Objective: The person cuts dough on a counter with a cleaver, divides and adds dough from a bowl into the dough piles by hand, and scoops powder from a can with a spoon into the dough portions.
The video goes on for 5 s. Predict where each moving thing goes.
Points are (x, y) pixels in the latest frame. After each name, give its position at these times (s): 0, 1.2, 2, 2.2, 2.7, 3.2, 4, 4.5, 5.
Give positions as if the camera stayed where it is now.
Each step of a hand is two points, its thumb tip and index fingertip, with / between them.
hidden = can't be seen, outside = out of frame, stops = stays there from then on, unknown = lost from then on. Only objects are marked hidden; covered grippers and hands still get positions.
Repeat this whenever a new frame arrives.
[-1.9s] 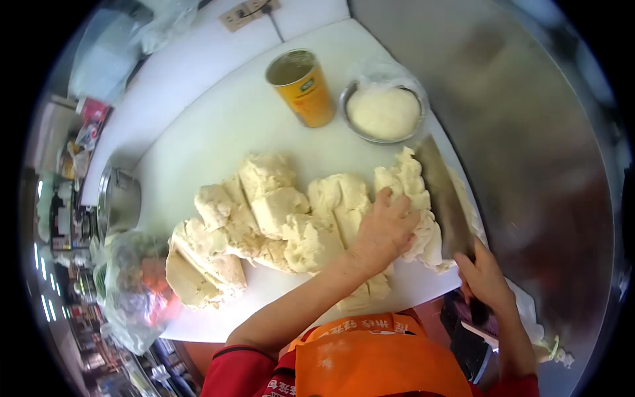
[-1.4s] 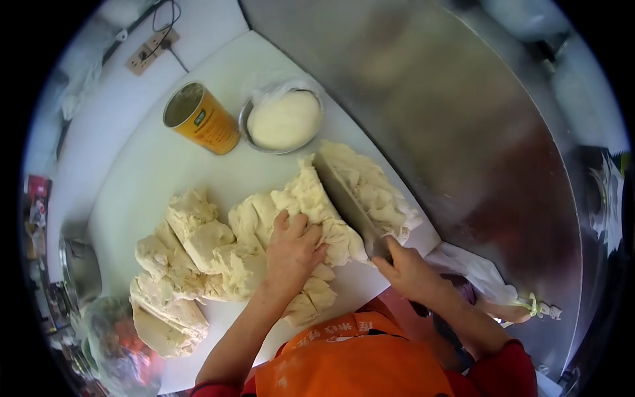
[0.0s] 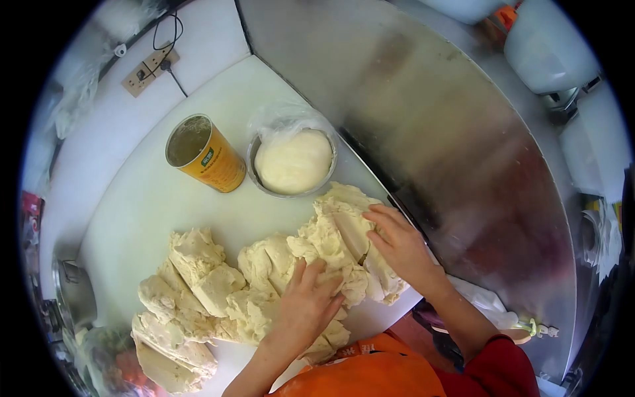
small steel bowl: (292, 162) (292, 162) (292, 162) (292, 162) (292, 162) (297, 159) (274, 165) (281, 169) (272, 163)
smooth white dough ball: (293, 162) (292, 159) (292, 161) (293, 159) (291, 162) (300, 158) (272, 159) (279, 167) (267, 157)
clear plastic bag: (286, 120) (286, 120) (286, 120) (286, 120) (286, 120) (292, 117) (295, 125) (299, 127) (282, 125)
left hand: (337, 301)/(335, 278) (296, 189)/(293, 145) (303, 203)/(288, 156) (289, 187)/(284, 150) (287, 191)/(283, 153) (296, 195)/(289, 148) (290, 189)/(274, 154) (265, 183)/(267, 154) (283, 189)/(294, 181)
right hand: (370, 236)/(369, 214) (312, 169)/(311, 137) (316, 184)/(322, 154) (311, 176)/(323, 157) (294, 160)/(310, 165) (318, 182)/(329, 151) (288, 175)/(297, 188) (310, 179)/(318, 172) (310, 153)/(315, 148)

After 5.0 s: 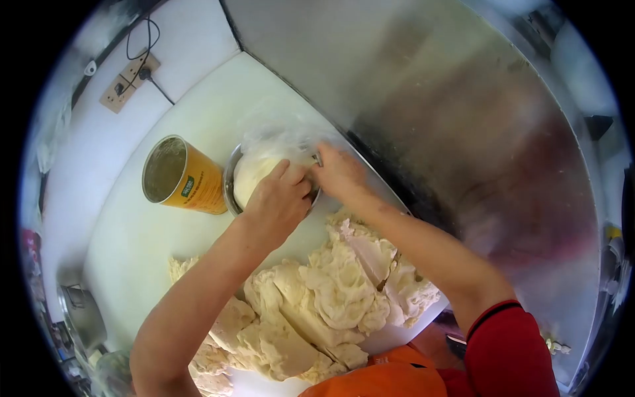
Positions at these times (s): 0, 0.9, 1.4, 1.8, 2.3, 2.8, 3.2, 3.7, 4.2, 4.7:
small steel bowl: (272, 179) (269, 191) (260, 185) (260, 185) (260, 185) (260, 185) (260, 185) (257, 189) (265, 177) (272, 183)
smooth white dough ball: (265, 177) (266, 188) (264, 187) (252, 182) (245, 173) (248, 187) (241, 195) (241, 194) (245, 176) (241, 184)
clear plastic bag: (281, 132) (264, 135) (264, 129) (264, 129) (264, 129) (264, 129) (264, 129) (269, 131) (273, 114) (292, 121)
left hand: (288, 214)/(299, 202) (220, 218)/(236, 210) (232, 217)/(242, 207) (232, 225)/(245, 218) (253, 223)/(264, 198) (246, 235)/(256, 212) (248, 238)/(244, 201) (224, 205)/(252, 209) (233, 198)/(258, 198) (235, 198)/(255, 200)
right hand: (316, 166)/(321, 158) (305, 162)/(303, 147) (285, 221)/(295, 189) (280, 216)/(285, 180) (273, 191)/(280, 172) (269, 199)/(275, 188) (271, 185)/(288, 179) (269, 222)/(289, 202) (255, 197)/(272, 174) (251, 192)/(249, 187)

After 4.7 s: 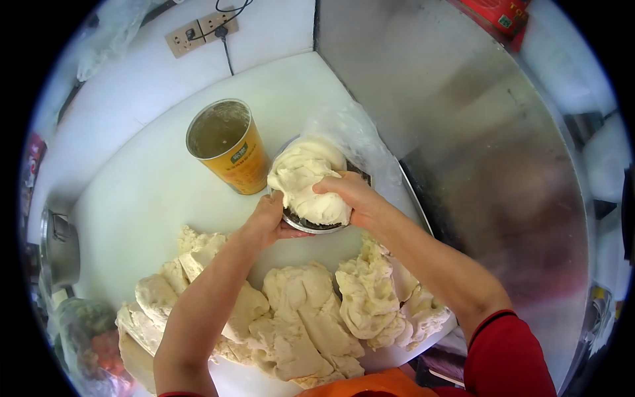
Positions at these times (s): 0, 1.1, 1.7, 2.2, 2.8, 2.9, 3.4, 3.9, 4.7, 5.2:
small steel bowl: (319, 186) (348, 177) stops
smooth white dough ball: (310, 176) (327, 166) (352, 167) (352, 178) stops
clear plastic bag: (352, 134) (378, 134) stops
large white dough piece: hidden (351, 199) (322, 288) (435, 311) (455, 322) (452, 321) hidden hidden hidden hidden
left hand: (283, 187)/(299, 196) (324, 192)/(351, 154) (334, 188)/(353, 149) (331, 212)/(353, 157) (377, 331)/(397, 317) (376, 338)/(399, 326) (366, 342)/(388, 329) (384, 326)/(405, 316) (386, 276)/(387, 276) (365, 282)/(370, 261)
right hand: (313, 187)/(306, 182) (342, 171)/(327, 176) (313, 296)/(288, 272) (435, 332)/(436, 295) (451, 342)/(464, 315) (449, 343)/(465, 318) (391, 325)/(390, 305) (387, 346)/(388, 323) (409, 334)/(402, 321) (405, 265)/(404, 239)

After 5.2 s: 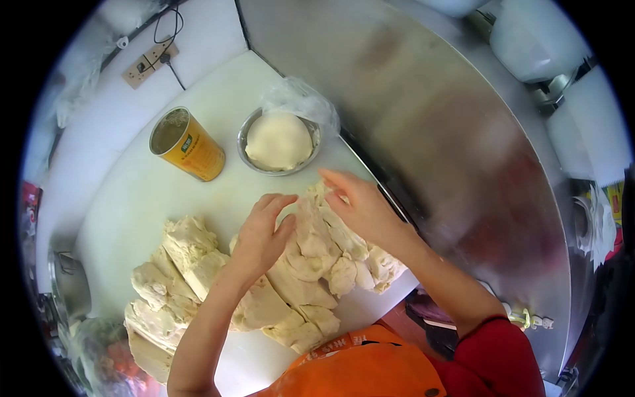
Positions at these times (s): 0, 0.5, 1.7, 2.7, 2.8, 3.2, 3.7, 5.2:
smooth white dough ball: (279, 140) (272, 136) (269, 131) (284, 130) (269, 119) (273, 140) stops
clear plastic bag: (303, 101) (297, 97) (277, 96) (271, 99) stops
small white dough piece: hidden hidden hidden (199, 192) (264, 131) (334, 225) (285, 344) (277, 298)
left hand: (291, 216)/(294, 198) (268, 193)/(271, 170) (269, 163)/(276, 118) (275, 142)/(271, 111) (273, 155)/(271, 113) (240, 193)/(244, 159) (297, 365)/(269, 329) (267, 326)/(273, 306)
right hand: (327, 196)/(323, 175) (286, 160)/(298, 137) (272, 157)/(281, 125) (229, 166)/(225, 148) (254, 128)/(253, 116) (348, 225)/(331, 201) (294, 354)/(283, 321) (300, 321)/(288, 314)

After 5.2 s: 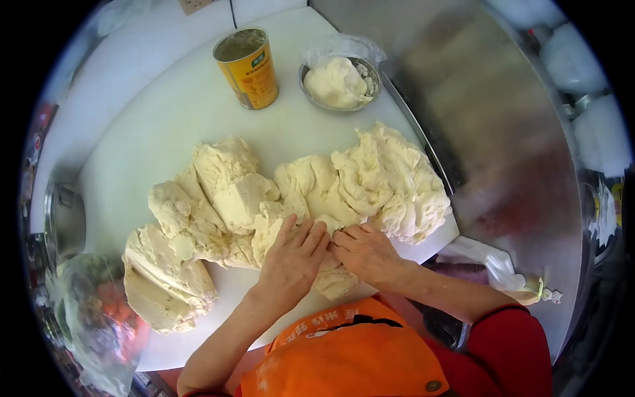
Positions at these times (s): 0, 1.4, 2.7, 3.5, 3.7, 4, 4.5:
small white dough piece: hidden hidden (347, 93) (398, 3) (393, 42) (364, 92) (190, 196)
left hand: (312, 258)/(324, 235) (337, 180)/(341, 164) (327, 104)/(344, 70) (335, 97)/(345, 72) (342, 89)/(343, 63) (277, 130)/(287, 95) (212, 238)/(203, 227)
right hand: (344, 259)/(332, 249) (387, 107)/(384, 97) (348, 96)/(343, 91) (419, 4)/outside (413, 40)/(390, 34) (383, 111)/(367, 83) (205, 202)/(190, 179)

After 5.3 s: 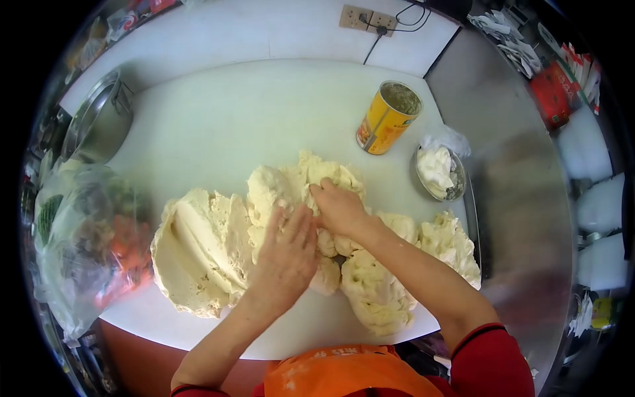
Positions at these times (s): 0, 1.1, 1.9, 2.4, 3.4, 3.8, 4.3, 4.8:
small white dough piece: hidden hidden hidden hidden hidden (436, 195) (449, 192) (461, 202)
left hand: (314, 257)/(313, 221) (333, 262)/(344, 241) (452, 306)/(452, 305) (441, 217)/(435, 216) (439, 197)/(448, 172) (430, 191)/(452, 161) (429, 179)/(450, 162) (430, 181)/(449, 165)
right hand: (314, 217)/(316, 194) (305, 202)/(301, 184) (374, 233)/(371, 223) (465, 182)/(462, 181) (427, 187)/(446, 170) (433, 182)/(434, 176) (446, 182)/(442, 181) (463, 191)/(451, 187)

